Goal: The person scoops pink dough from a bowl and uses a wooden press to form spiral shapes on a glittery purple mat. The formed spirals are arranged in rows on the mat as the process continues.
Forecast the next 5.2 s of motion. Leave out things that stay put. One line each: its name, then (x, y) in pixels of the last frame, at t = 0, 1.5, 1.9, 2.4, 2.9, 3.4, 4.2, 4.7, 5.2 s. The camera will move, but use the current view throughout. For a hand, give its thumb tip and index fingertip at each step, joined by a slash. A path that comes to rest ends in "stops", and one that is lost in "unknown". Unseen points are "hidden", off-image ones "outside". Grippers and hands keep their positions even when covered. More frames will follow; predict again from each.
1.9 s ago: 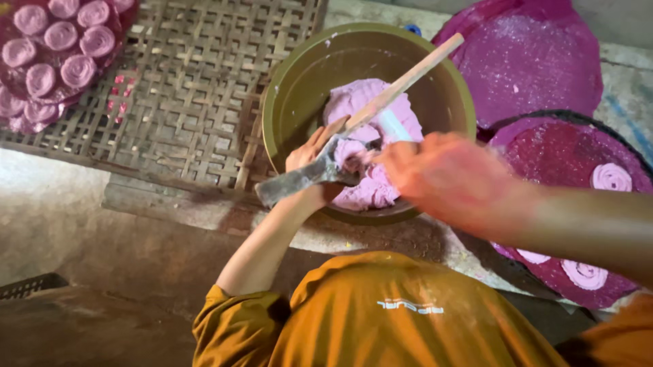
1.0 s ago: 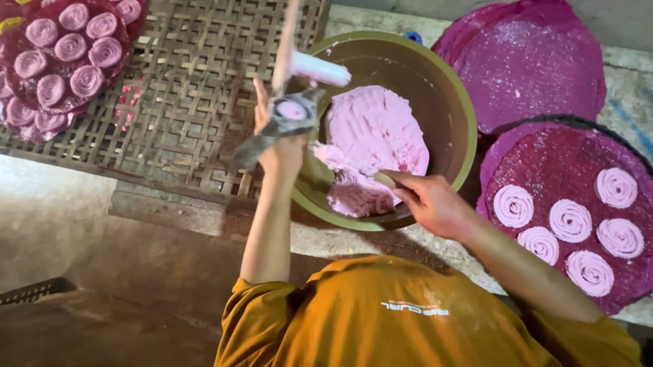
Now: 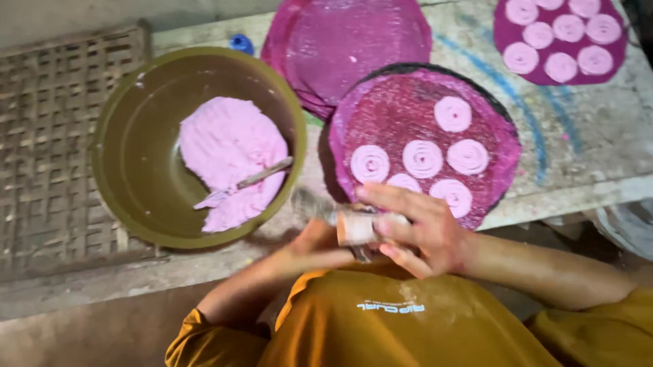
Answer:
dark wooden press base with brass nozzle: (342, 219) (434, 131) (422, 135) (403, 145) (394, 141) (407, 139) (413, 137) (390, 143) (392, 117)
light wooden press handle with white plunger: (367, 226) (481, 117) (463, 122) (429, 122) (418, 122) (437, 117) (438, 114) (415, 120) (416, 98)
round black tray with glittery purple mat: (423, 148) (414, 138) (411, 131) stops
left hand: (358, 212)/(387, 208) (347, 161)/(315, 142) (342, 151)/(323, 126) (338, 88)/(349, 81) (325, 86)/(337, 84) (329, 79)/(346, 75) (337, 78)/(351, 74) (314, 81)/(329, 77) (316, 54)/(336, 54)
right hand: (386, 250)/(386, 214) (510, 159)/(458, 148) (498, 152)/(447, 163) (467, 142)/(454, 175) (450, 138)/(448, 167) (477, 134)/(470, 170) (476, 128)/(474, 165) (452, 136)/(454, 179) (451, 114)/(453, 151)

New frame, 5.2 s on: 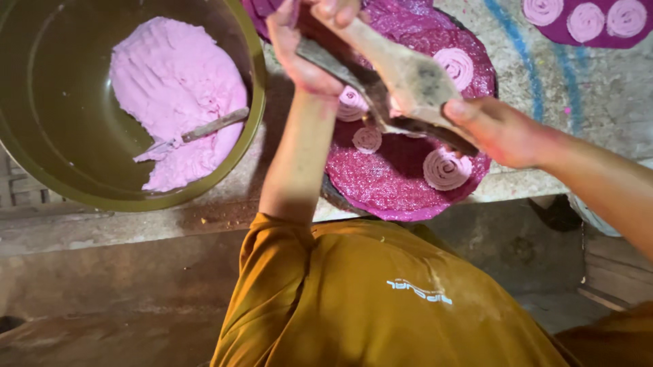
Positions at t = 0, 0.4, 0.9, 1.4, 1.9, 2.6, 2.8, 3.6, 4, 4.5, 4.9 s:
dark wooden press base with brass nozzle: (382, 104) (390, 140) (380, 93) (391, 140) (426, 93) (446, 84) (458, 97) (488, 124) (490, 126) (507, 124) (504, 110)
light wooden press handle with white plunger: (416, 82) (423, 113) (416, 72) (424, 113) (469, 74) (489, 77) (503, 93) (531, 130) (535, 130) (558, 136) (555, 120)
left hand: (283, 1)/(313, 6) (295, 39)/(316, 39) outside/(311, 3) (295, 39)/(318, 39) outside (370, 106)/(372, 86) (358, 114)/(361, 98) (337, 139)/(349, 132) (336, 144)/(349, 132) (263, 137)/(257, 120) (194, 83)/(130, 49)
right hand: (455, 106)/(445, 145) (466, 132)/(448, 175) (452, 96)/(447, 133) (461, 131)/(451, 178) (505, 104)/(485, 140) (512, 113)/(468, 119) (527, 136)/(471, 116) (536, 184)/(487, 143) (538, 186)/(491, 145) (557, 183)/(508, 143) (557, 175)/(513, 138)

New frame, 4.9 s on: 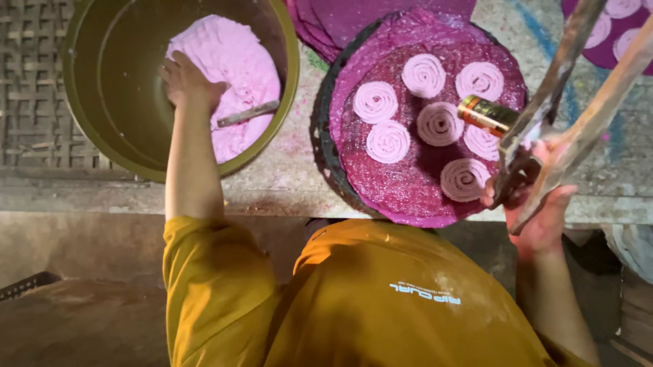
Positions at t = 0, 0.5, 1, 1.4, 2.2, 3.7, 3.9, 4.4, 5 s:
dark wooden press base with brass nozzle: (527, 120) (522, 104) (409, 110) (374, 134) (384, 140) (404, 134) (411, 127) (431, 106) (429, 108)
light wooden press handle with white plunger: (582, 133) (576, 106) (444, 99) (400, 113) (406, 119) (430, 114) (450, 112) (468, 100) (467, 92)
round black tray with glittery purple mat: (421, 117) (402, 108) (411, 95) stops
left hand: (223, 82)/(169, 49) (336, 168)/(298, 136) (323, 103)/(302, 67) (277, 77)/(313, 79) (282, 78)/(313, 85) (306, 49)/(336, 62) (317, 47)/(355, 50) (373, 177)/(360, 129) (266, 62)/(265, 27)
right hand: (579, 191)/(536, 149) (576, 165)/(518, 135) (485, 128)/(444, 149) (438, 123)/(442, 157) (437, 130)/(456, 160) (471, 126)/(489, 169) (495, 131)/(491, 169) (499, 132)/(471, 147) (508, 121)/(456, 140)

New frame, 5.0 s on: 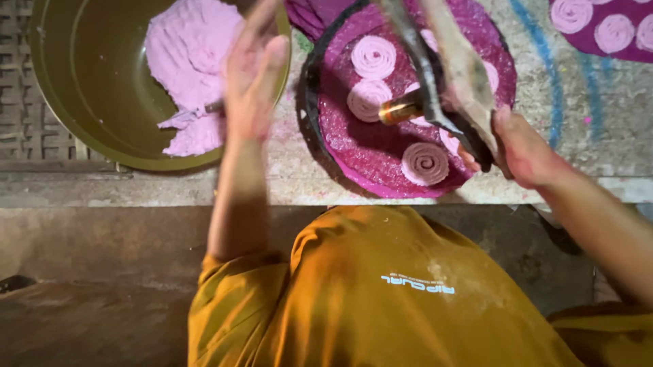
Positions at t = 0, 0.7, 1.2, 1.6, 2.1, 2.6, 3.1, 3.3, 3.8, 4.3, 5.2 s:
dark wooden press base with brass nozzle: (431, 97) (345, 216) (143, 237) (31, 169) (26, 159) (22, 154) (53, 158) (93, 135) (79, 137) (51, 131) (61, 128)
light wooden press handle with white plunger: (467, 82) (388, 242) (312, 274) outside outside outside (31, 36) (98, 28) (83, 14) outside outside
wooden-handled dough spatula: (212, 107) (212, 107) (212, 107) (212, 107) (209, 116) (206, 126) (220, 90) (162, 92) (140, 106) (113, 83) (162, 34)
left hand: (282, 38)/(281, 4) (360, 248)/(377, 216) (205, 249)/(216, 228) (77, 163)/(68, 141) (44, 123)/outside (45, 120)/outside (88, 135)/(19, 94) (134, 133)/(78, 89) (107, 120)/(51, 74) (50, 84)/outside (100, 135)/(83, 100)
right hand: (506, 107)/(454, 128) (417, 242)/(415, 184) (337, 224)/(333, 204) (123, 78)/(98, 52) (156, 110)/(153, 106) (172, 136)/(180, 138) (171, 98)/(161, 93) (123, 101)/(108, 92) (122, 114)/(100, 99) (117, 116)/(63, 80) (147, 56)/(124, 33)

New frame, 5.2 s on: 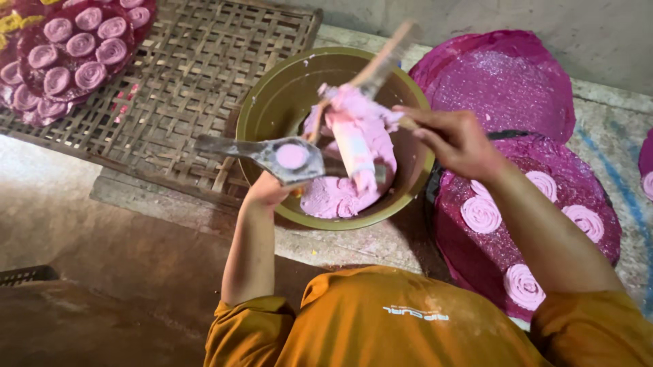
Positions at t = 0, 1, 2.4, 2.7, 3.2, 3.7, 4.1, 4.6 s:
dark wooden press base with brass nozzle: (290, 159) (307, 175) (471, 231) (455, 220) (453, 207) (460, 202) (466, 220) (444, 199)
light wooden press handle with white plunger: (359, 87) (333, 92) (514, 213) (484, 205) (482, 198) (494, 189) (499, 204) (475, 188)
wooden-handled dough spatula: (400, 120) hidden (320, 157) stops
left hand: (313, 173)/(312, 145) (321, 197)/(328, 171) (407, 156)/(441, 145) (402, 156)/(416, 153) (395, 142)/(413, 144) (408, 131)/(423, 132) (411, 143)/(426, 144) (395, 126)/(409, 127)
right hand: (410, 135)/(398, 116) (383, 150)/(377, 106) (544, 236)/(513, 265) (520, 229)/(501, 250) (513, 224)/(511, 254) (528, 216)/(526, 254) (536, 228)/(524, 268) (508, 210)/(506, 247)

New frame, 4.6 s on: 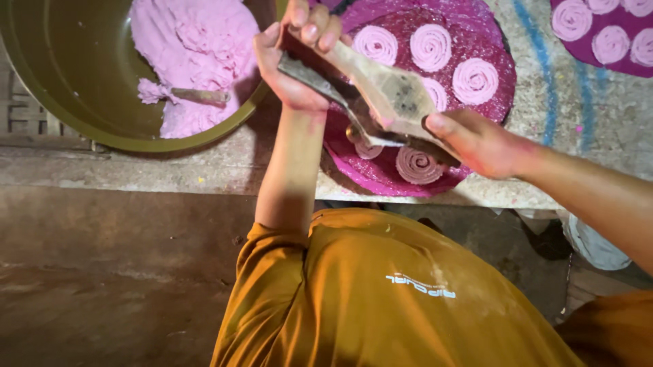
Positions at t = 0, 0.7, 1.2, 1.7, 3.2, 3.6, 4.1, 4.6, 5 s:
dark wooden press base with brass nozzle: (364, 120) (406, 118) (465, 162) (453, 116) (578, 150) (575, 135) (448, 104) (387, 121) (381, 118)
light wooden press handle with white plunger: (398, 99) (446, 92) (539, 140) (516, 94) (616, 190) (608, 177) (500, 98) (413, 104) (405, 100)
left hand: (276, 27)/(298, 27) (324, 13)/(346, 17) (383, 18)/(423, 34) outside (374, 137)/(369, 133) (365, 156)/(361, 129) (303, 44)/(319, 3) (300, 41)/(325, 57) (284, 34)/(313, 51)
right hand: (437, 117)/(436, 154) (485, 114)/(471, 154) (585, 170)/(527, 191) (563, 130)/(518, 162) (638, 222)/(546, 188) (633, 206)/(542, 174) (533, 135)/(469, 142) (444, 121)/(438, 139) (439, 115)/(439, 132)

